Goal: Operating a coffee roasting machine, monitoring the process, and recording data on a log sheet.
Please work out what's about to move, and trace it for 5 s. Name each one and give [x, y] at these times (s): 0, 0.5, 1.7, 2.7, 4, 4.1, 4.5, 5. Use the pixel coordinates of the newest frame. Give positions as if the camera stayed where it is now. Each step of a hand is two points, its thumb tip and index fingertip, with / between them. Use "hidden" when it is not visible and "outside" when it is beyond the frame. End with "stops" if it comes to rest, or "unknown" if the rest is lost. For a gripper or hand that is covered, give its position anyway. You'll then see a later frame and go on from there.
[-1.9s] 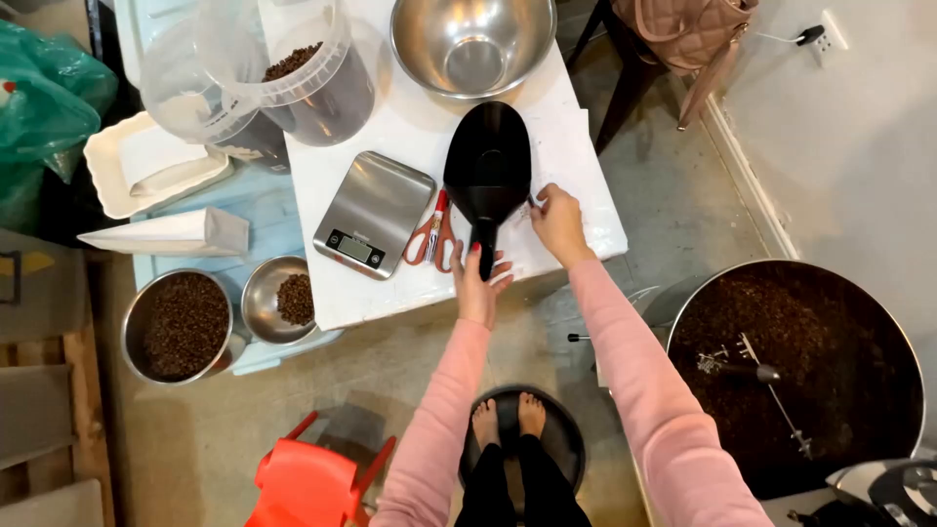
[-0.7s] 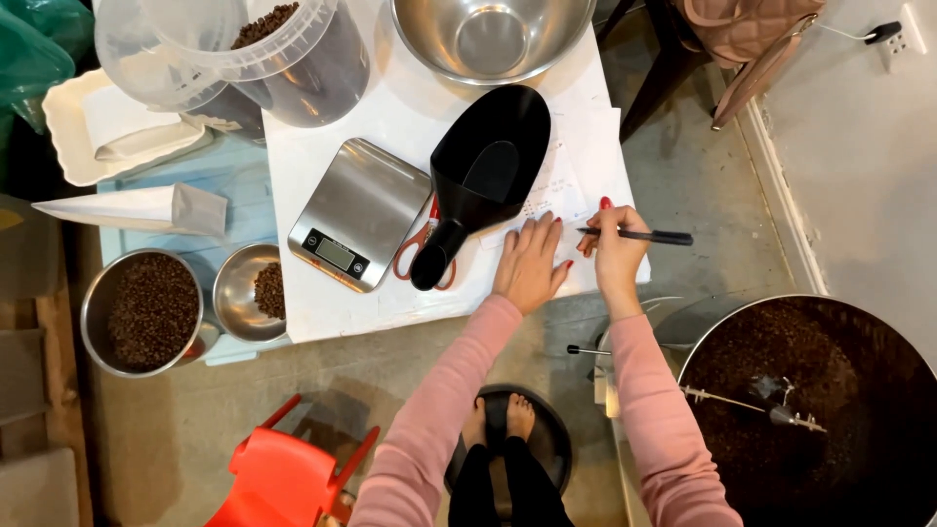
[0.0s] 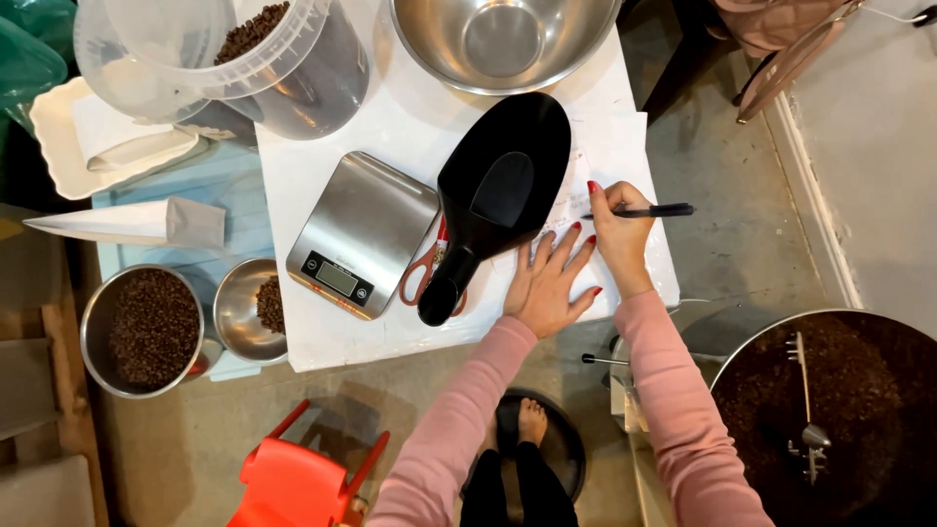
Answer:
black pen: [641, 212] [636, 218] [647, 224] [491, 445] [428, 517] [510, 468] [700, 261] [654, 206]
left hand: [598, 290]/[591, 242] [597, 291]/[590, 245] [598, 295]/[592, 247] [492, 389]/[485, 383] outside [510, 472]/[502, 456] [621, 320]/[610, 264] [627, 309]/[610, 242]
right hand: [592, 183]/[605, 213] [592, 188]/[602, 216] [611, 190]/[615, 221] [451, 408]/[440, 437] [389, 504]/outside [477, 444]/[461, 470] [661, 216]/[643, 250] [614, 176]/[619, 210]

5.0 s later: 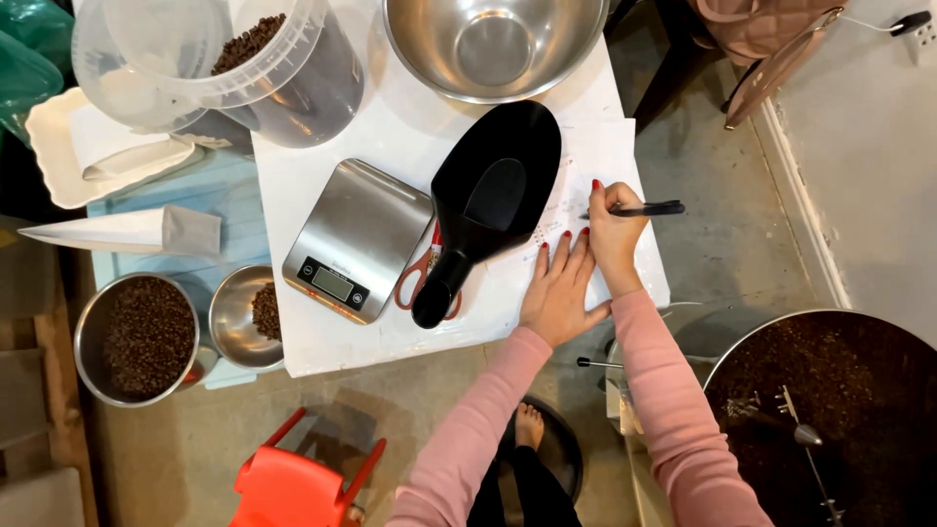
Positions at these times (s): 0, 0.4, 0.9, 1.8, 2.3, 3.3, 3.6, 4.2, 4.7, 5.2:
black pen: [635, 211] [632, 213] [612, 221] [605, 224] [605, 224] [611, 223] [613, 225] [647, 225] [624, 163] [547, 279]
left hand: [611, 310]/[594, 245] [611, 311]/[594, 248] [604, 311]/[579, 253] [604, 312]/[577, 255] [604, 311]/[577, 255] [604, 311]/[577, 254] [604, 311]/[577, 254] [606, 311]/[580, 249] [607, 305]/[579, 264] [569, 302]/[544, 263]
right hand: [597, 182]/[603, 214] [600, 185]/[604, 217] [569, 193]/[579, 225] [572, 196]/[583, 229] [572, 195]/[583, 228] [581, 195]/[588, 228] [584, 194]/[590, 228] [618, 185]/[615, 216] [610, 172]/[597, 201] [530, 241]/[551, 212]

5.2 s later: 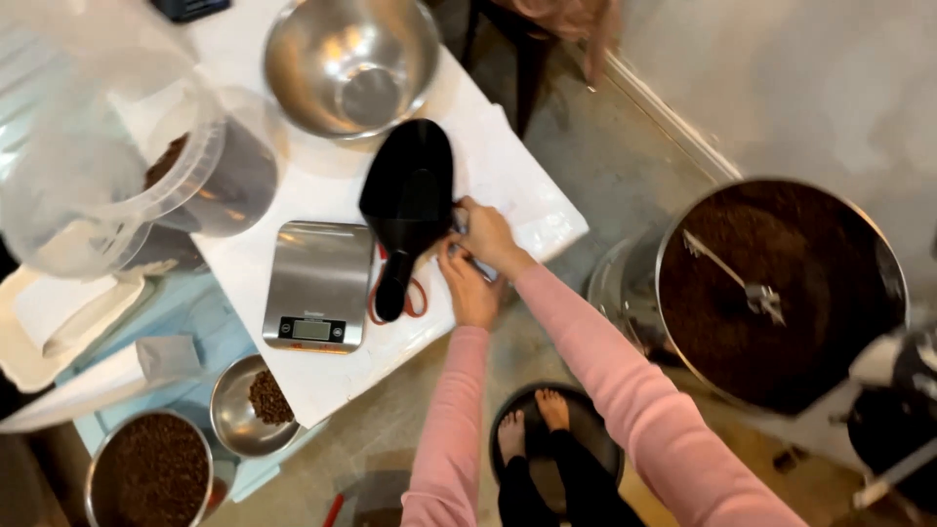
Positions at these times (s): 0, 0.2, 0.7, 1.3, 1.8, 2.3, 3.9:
roaster door lever with chrome weight: hidden hidden outside outside outside [850, 479] outside
left hand: [504, 270]/[466, 246] [493, 290]/[461, 261] [622, 491]/[619, 495] outside outside outside unknown
right hand: [451, 236]/[457, 206] [472, 265]/[475, 238] outside/[632, 524] outside outside outside outside

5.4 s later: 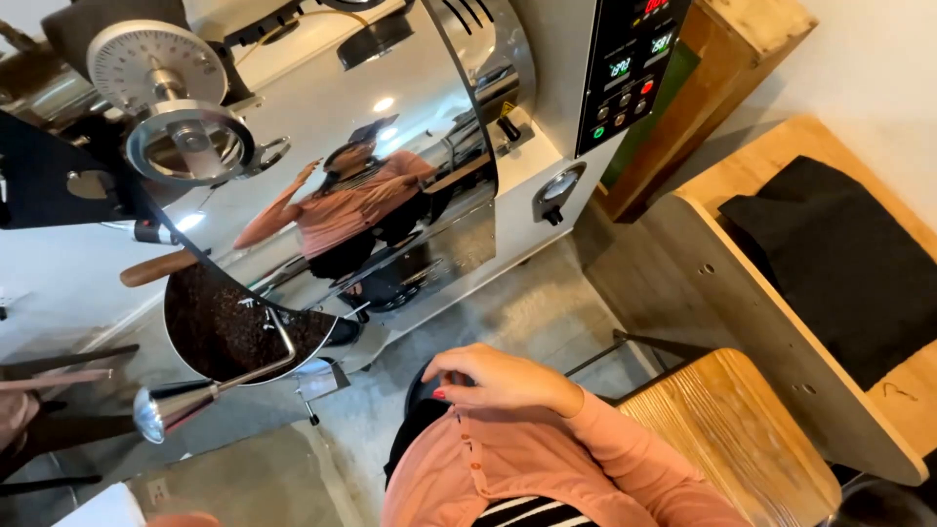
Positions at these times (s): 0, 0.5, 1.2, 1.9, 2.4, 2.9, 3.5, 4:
left hand: outside [379, 496]/[379, 490] unknown
right hand: [438, 393]/[428, 386] [578, 406]/[579, 405] unknown

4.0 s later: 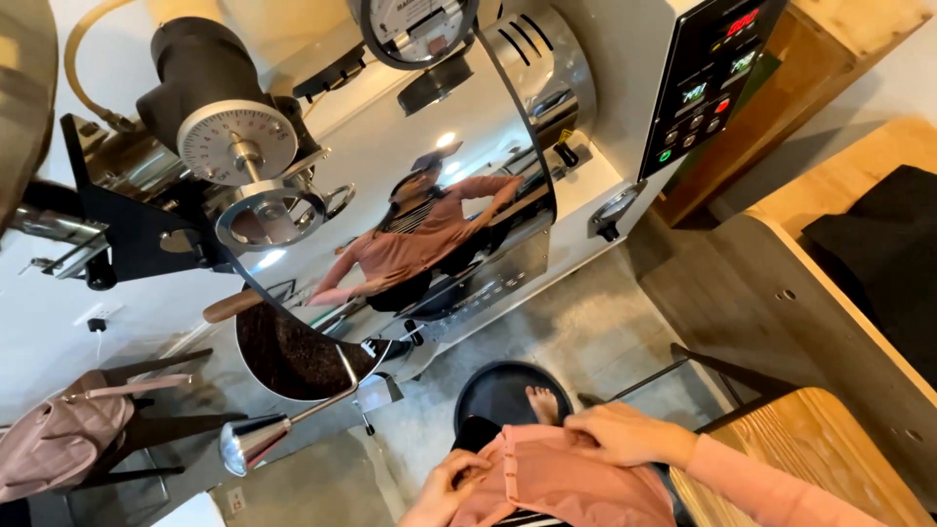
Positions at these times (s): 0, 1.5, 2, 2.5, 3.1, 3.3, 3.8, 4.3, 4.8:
left hand: [482, 475]/[487, 465] [500, 468]/[504, 468] [483, 439]/[479, 457] [506, 403]/[507, 404] [510, 434]/[512, 438] [510, 436]/[519, 428] [515, 435]/[519, 437] stops
right hand: [576, 449]/[577, 440] [557, 443]/[570, 443] [541, 427]/[556, 429] [508, 387]/[519, 389] [515, 434]/[522, 435] [510, 432]/[521, 435] [518, 435]/[525, 437] stops

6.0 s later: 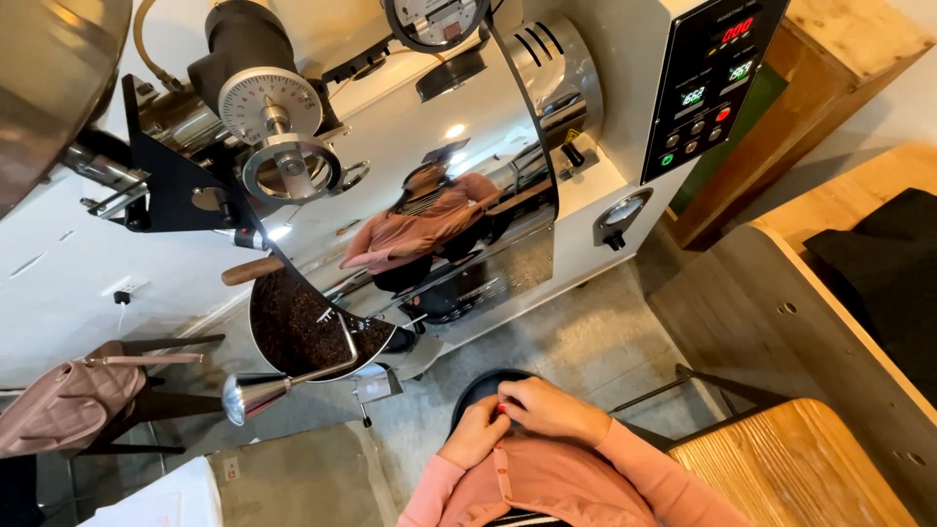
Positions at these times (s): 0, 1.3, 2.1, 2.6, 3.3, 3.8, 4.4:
chrome airflow handwheel: [291, 171] [291, 171] [291, 171] [291, 171] [291, 171] [302, 159] [277, 157]
left hand: [504, 416]/[507, 418] [506, 405]/[509, 412] [505, 400]/[505, 416] [504, 400]/[506, 415] [382, 247]/[329, 219] [324, 173]/[288, 143] [356, 200]/[279, 186]
right hand: [504, 406]/[512, 410] [507, 403]/[512, 406] [507, 401]/[511, 402] [505, 401]/[511, 401] [449, 350]/[455, 353] [391, 326]/[399, 332] [407, 340]/[409, 342]

